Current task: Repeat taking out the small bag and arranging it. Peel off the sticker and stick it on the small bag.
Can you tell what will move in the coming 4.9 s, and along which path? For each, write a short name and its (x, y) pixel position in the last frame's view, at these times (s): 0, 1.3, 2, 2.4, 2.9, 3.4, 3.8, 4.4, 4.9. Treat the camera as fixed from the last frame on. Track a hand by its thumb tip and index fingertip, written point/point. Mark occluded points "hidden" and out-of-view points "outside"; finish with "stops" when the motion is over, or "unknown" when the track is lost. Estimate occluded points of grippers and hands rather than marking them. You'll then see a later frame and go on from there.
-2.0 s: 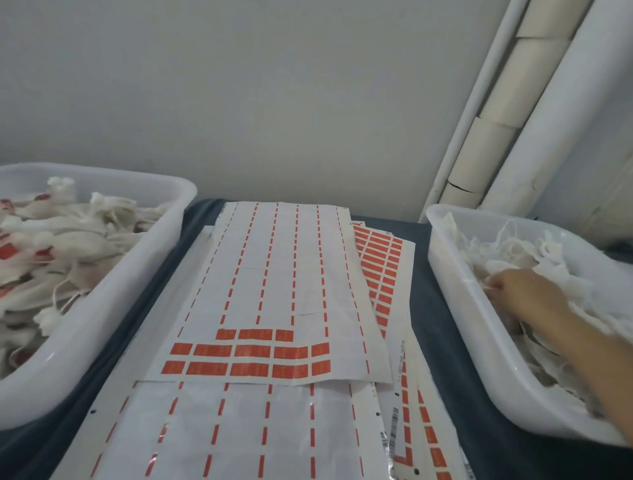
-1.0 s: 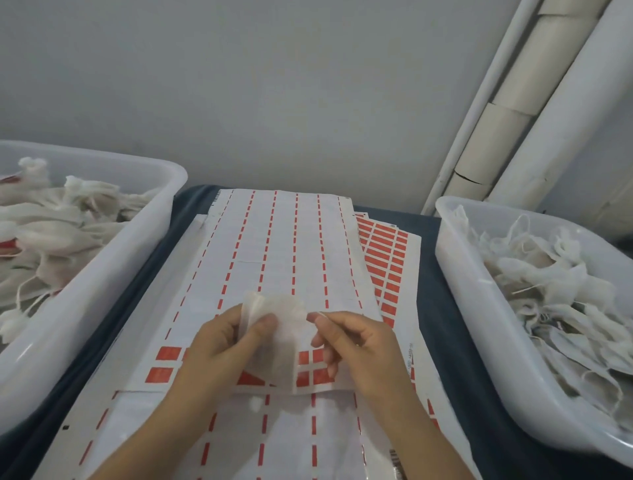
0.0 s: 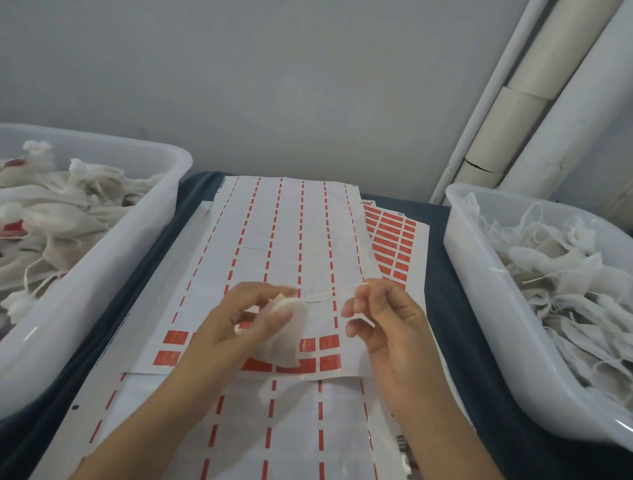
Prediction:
small white drawstring bag: (280, 333) (318, 343) (318, 356) (335, 373) (323, 350) (314, 366) (267, 359) (213, 350) (196, 356)
white sheet of red stickers: (281, 265) (281, 265) (281, 265) (281, 265) (281, 265) (281, 265) (281, 265) (259, 265) (255, 264)
red two-panel sticker: (318, 343) (318, 343) (318, 343) (318, 343) (318, 343) (318, 343) (318, 343) (318, 343) (295, 310)
left hand: (293, 305)/(292, 294) (310, 343)/(313, 351) (299, 327)/(307, 330) (295, 319)/(293, 309) (311, 323)/(302, 332) (228, 272)/(249, 300) (244, 273)/(269, 291) (314, 337)/(311, 297) (309, 329)/(307, 298)
right hand: (370, 288)/(352, 291) (322, 307)/(315, 318) (318, 314)/(293, 312) (300, 328)/(285, 327) (309, 323)/(297, 317) (291, 339)/(293, 288) (362, 314)/(378, 289) (303, 344)/(320, 296) (320, 321)/(332, 286)

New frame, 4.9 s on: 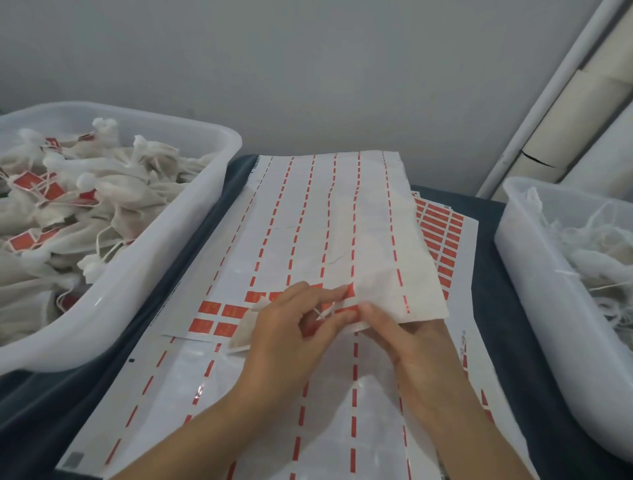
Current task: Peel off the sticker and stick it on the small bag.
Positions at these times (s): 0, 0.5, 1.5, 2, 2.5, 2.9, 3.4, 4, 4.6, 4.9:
small white drawstring bag: (246, 330) (243, 329) hidden hidden hidden (307, 341) (311, 327) (312, 327) (306, 336) (309, 340)
white sheet of red stickers: (312, 243) (312, 247) (328, 249) stops
red two-panel sticker: (343, 294) (345, 295) (350, 297) (392, 284) (407, 240) (407, 244) (360, 323) (361, 323) (355, 310) (360, 313)
left hand: (358, 314)/(355, 284) (353, 310)/(349, 303) (356, 292)/(342, 280) (352, 300)/(367, 285) (357, 300)/(371, 292) (347, 296)/(349, 310) (353, 311)/(359, 321) (366, 312)/(364, 327) (348, 303)/(355, 315) (355, 308)/(362, 319)
right hand: (370, 308)/(381, 274) (366, 320)/(378, 298) (513, 247)/(515, 246) (395, 291)/(385, 278) (354, 319)/(391, 251) (376, 290)/(399, 252) (365, 318)/(354, 314) (358, 324)/(359, 320) (369, 313)/(358, 306) (374, 309)/(366, 311)

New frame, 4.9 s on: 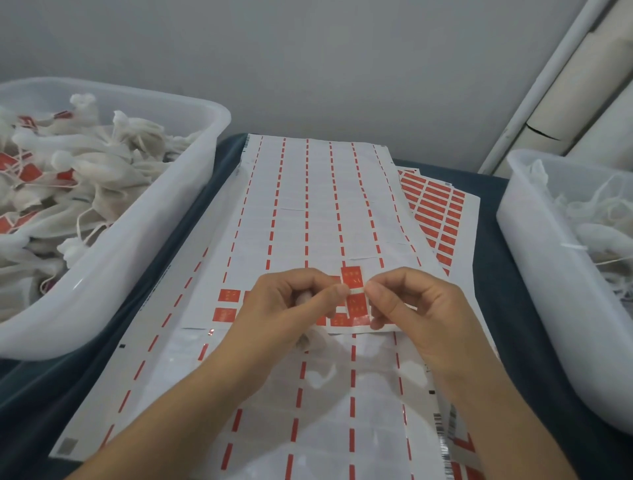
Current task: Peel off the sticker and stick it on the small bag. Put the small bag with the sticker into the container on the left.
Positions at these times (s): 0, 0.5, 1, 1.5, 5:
small white drawstring bag: (304, 322) (304, 336) (305, 349) (314, 360) (99, 181)
red two-panel sticker: (355, 291) (352, 289) (340, 269) (347, 277) hidden
left hand: (351, 287)/(360, 298) (358, 302)/(371, 267) (337, 277)/(347, 272) (343, 283)/(358, 272) unknown
right hand: (372, 288)/(363, 290) (374, 292)/(364, 296) (387, 272)/(381, 261) (363, 290)/(350, 274) unknown

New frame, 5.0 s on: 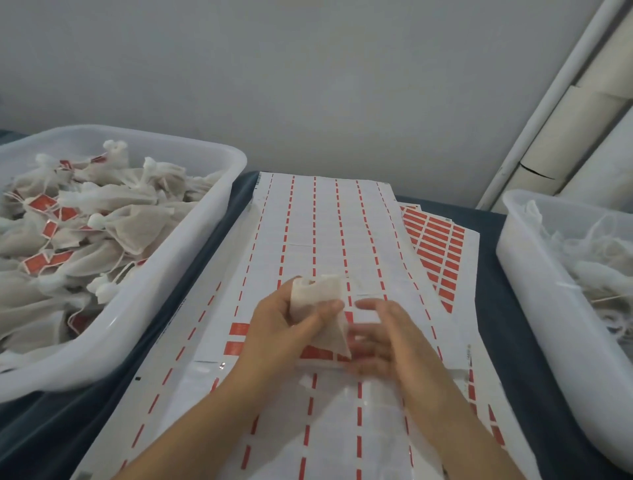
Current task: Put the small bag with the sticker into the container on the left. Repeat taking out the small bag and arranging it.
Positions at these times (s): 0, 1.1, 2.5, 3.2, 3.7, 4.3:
small white drawstring bag: hidden (341, 335) (352, 373) (363, 361) (363, 363) (370, 382)

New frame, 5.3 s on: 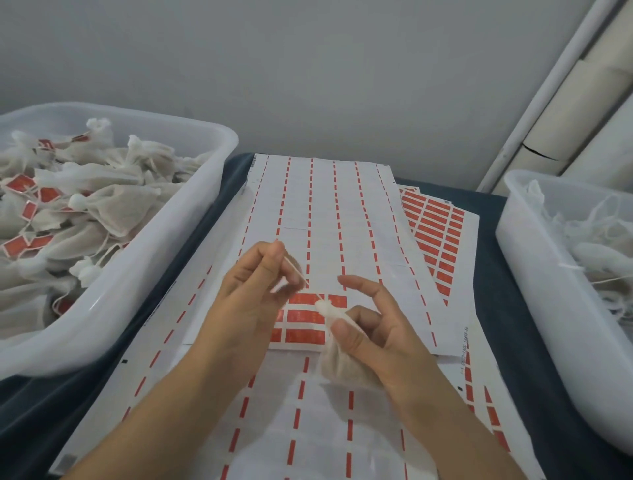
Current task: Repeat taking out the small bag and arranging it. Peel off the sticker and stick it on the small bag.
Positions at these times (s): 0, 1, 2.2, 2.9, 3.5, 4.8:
white sheet of red stickers: (323, 245) (317, 236) (313, 236) (314, 240) (329, 241) (327, 240)
red two-panel sticker: hidden (351, 306) (347, 294) (348, 300) (351, 303) (321, 281)
left hand: (285, 247)/(301, 273) (347, 309)/(351, 281) (348, 303)/(353, 279) (356, 311)/(359, 294) (359, 312)/(367, 294) (313, 271)/(315, 260)
right hand: (333, 323)/(342, 274) (392, 290)/(394, 258) (361, 318)/(373, 266) (363, 316)/(383, 264) (364, 317)/(376, 270) (412, 370)/(401, 316)

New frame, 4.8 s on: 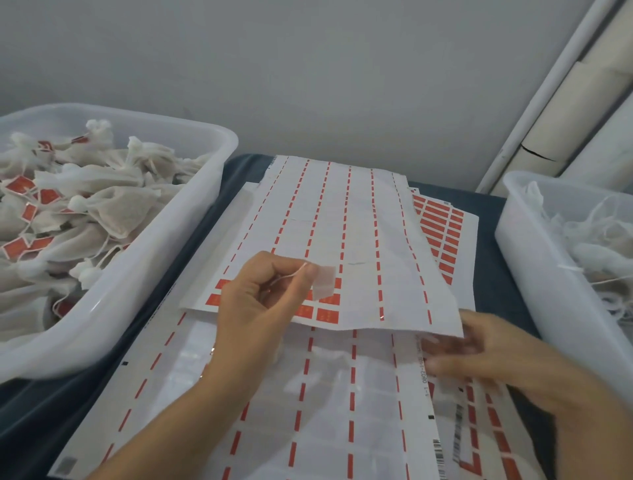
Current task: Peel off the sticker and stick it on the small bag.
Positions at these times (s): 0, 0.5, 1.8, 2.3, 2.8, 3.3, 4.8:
small white drawstring bag: hidden hidden hidden (287, 352) (292, 350) (290, 363) (313, 322)
red two-panel sticker: (322, 282) (366, 326) (417, 238) (394, 275) (356, 317) (356, 311) (364, 305)
left hand: (314, 273)/(316, 261) (370, 317)/(371, 306) (358, 312)/(366, 287) (348, 297)/(349, 307) (352, 312)/(354, 324) (357, 298)/(356, 323) (377, 319)/(357, 258)
right hand: (414, 371)/(402, 317) (361, 325)/(357, 357) (369, 309)/(403, 249) (396, 285)/(398, 264) (363, 318)/(356, 310) (358, 317)/(357, 308) (376, 306)/(366, 306)

